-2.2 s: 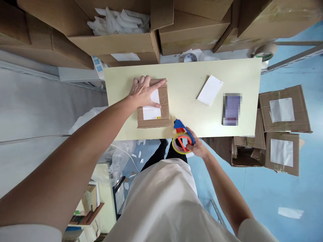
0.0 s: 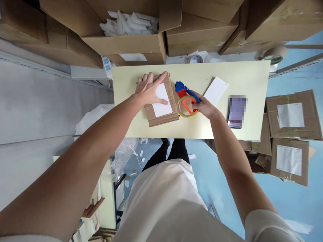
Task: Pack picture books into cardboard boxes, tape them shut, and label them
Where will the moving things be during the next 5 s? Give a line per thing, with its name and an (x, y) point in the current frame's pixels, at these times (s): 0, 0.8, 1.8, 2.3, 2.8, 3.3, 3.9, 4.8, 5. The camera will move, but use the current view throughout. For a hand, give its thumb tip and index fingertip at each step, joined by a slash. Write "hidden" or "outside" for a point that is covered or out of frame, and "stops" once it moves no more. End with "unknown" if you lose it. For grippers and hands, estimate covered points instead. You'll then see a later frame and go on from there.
flat cardboard parcel: (159, 101) (153, 100) (151, 104) (152, 102) (152, 103) (152, 103) (160, 118) stops
orange and blue tape dispenser: (186, 100) (186, 103) (197, 127) hidden hidden hidden hidden hidden hidden
left hand: (165, 105)/(161, 73) (169, 109)/(163, 83) (147, 106)/(131, 86) (142, 111)/(128, 102) (138, 114)/(133, 108) (139, 118)/(141, 114) (144, 115)/(143, 114) (159, 134)/(155, 116) (166, 127)/(161, 111)
right hand: (192, 108)/(188, 92) (191, 107)/(186, 93) (201, 147)/(207, 114) unknown

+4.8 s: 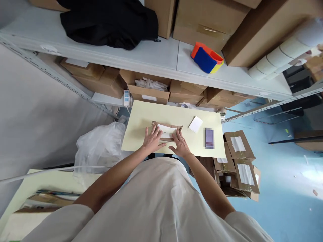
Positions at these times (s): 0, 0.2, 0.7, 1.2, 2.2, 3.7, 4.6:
white shipping label: (196, 124) (196, 124) (196, 124) (195, 127) (199, 119) (194, 119) (173, 131)
left hand: (165, 143)/(163, 132) (171, 138)/(168, 129) (192, 131)/(188, 129) (191, 133)/(188, 131) (201, 118)/(199, 117) (202, 111)/(199, 114) (159, 138)/(159, 137)
right hand: (169, 146)/(172, 134) (182, 141)/(184, 132) (192, 131)/(194, 124) (195, 135)/(191, 135) (201, 128)/(203, 123) (203, 123)/(202, 117) (176, 138)/(185, 128)

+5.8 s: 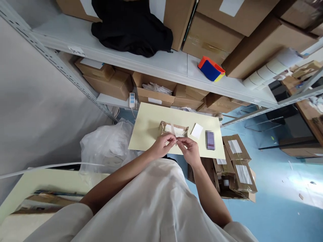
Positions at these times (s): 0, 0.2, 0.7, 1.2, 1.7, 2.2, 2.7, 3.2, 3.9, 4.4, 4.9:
white shipping label: (174, 134) (175, 134) (193, 125) (203, 122) (200, 122) (189, 142) (178, 131) (175, 130) (176, 129) (174, 129) (173, 131)
label backing paper: hidden (170, 128) (168, 114) (165, 86) hidden hidden hidden hidden hidden hidden hidden
left hand: (176, 141)/(174, 144) (172, 134)/(170, 138) (157, 108)/(158, 109) (169, 90)/(168, 86) (190, 128)/(189, 129) (178, 141)/(175, 145) (168, 132)/(165, 127) (166, 131)/(166, 125) (173, 139)/(173, 128) (171, 138)/(169, 126) (165, 129)/(160, 126)
right hand: (177, 142)/(176, 141) (181, 136)/(180, 137) (205, 131)/(204, 133) (209, 131)/(207, 132) (200, 129)/(195, 128) (198, 137)/(195, 133) (185, 131)/(184, 130) (182, 131)/(181, 128) (173, 139)/(174, 129) (174, 139)/(177, 129) (185, 134)/(187, 132)

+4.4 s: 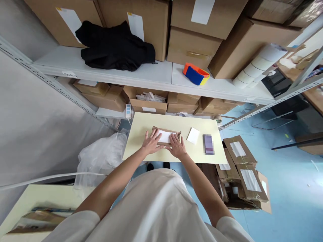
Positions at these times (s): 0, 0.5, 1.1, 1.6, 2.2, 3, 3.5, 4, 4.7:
flat cardboard parcel: (166, 138) (166, 139) (215, 158) (301, 186) (310, 188) hidden hidden hidden hidden
white shipping label: (166, 136) (166, 138) (216, 157) (304, 186) (313, 190) hidden hidden hidden hidden
left hand: (164, 146)/(162, 134) (158, 137)/(154, 134) (206, 148)/(201, 145) (285, 179)/(282, 165) (200, 153)/(194, 150) (112, 196)/(115, 194) outside outside outside
right hand: (167, 147)/(169, 136) (178, 141)/(182, 138) (227, 170)/(225, 166) (281, 199)/(298, 202) (226, 171)/(223, 163) (143, 180)/(134, 173) (115, 190)/(108, 193) outside outside

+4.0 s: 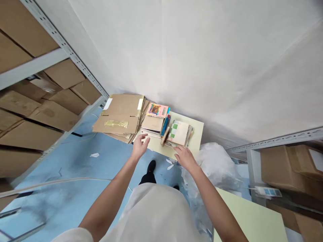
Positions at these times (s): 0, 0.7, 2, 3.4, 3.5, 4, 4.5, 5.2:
pink picture book: (157, 110) (155, 114) (215, 208) outside outside outside outside outside
left hand: (149, 138)/(148, 135) (148, 121)/(153, 119) (201, 197)/(201, 191) outside outside outside outside outside
right hand: (175, 155)/(172, 149) (156, 119)/(155, 114) (241, 230)/(234, 221) outside outside outside outside outside

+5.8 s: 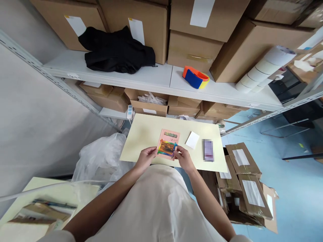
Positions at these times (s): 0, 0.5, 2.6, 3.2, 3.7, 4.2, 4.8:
orange and blue tape dispenser: (196, 77) (196, 77) (196, 76) (178, 137) (179, 130) stops
pink picture book: (168, 145) (148, 140) (141, 122) stops
left hand: (159, 150)/(159, 148) (144, 148)/(142, 143) (202, 80)/(196, 80) (176, 143)/(173, 139) (177, 136)/(174, 132) (168, 158)/(166, 156) (147, 173)/(144, 171)
right hand: (173, 150)/(171, 150) (153, 144)/(155, 141) (204, 79)/(206, 76) (181, 144)/(184, 141) (180, 139)/(184, 134) (177, 160)/(175, 154) (162, 167)/(159, 165)

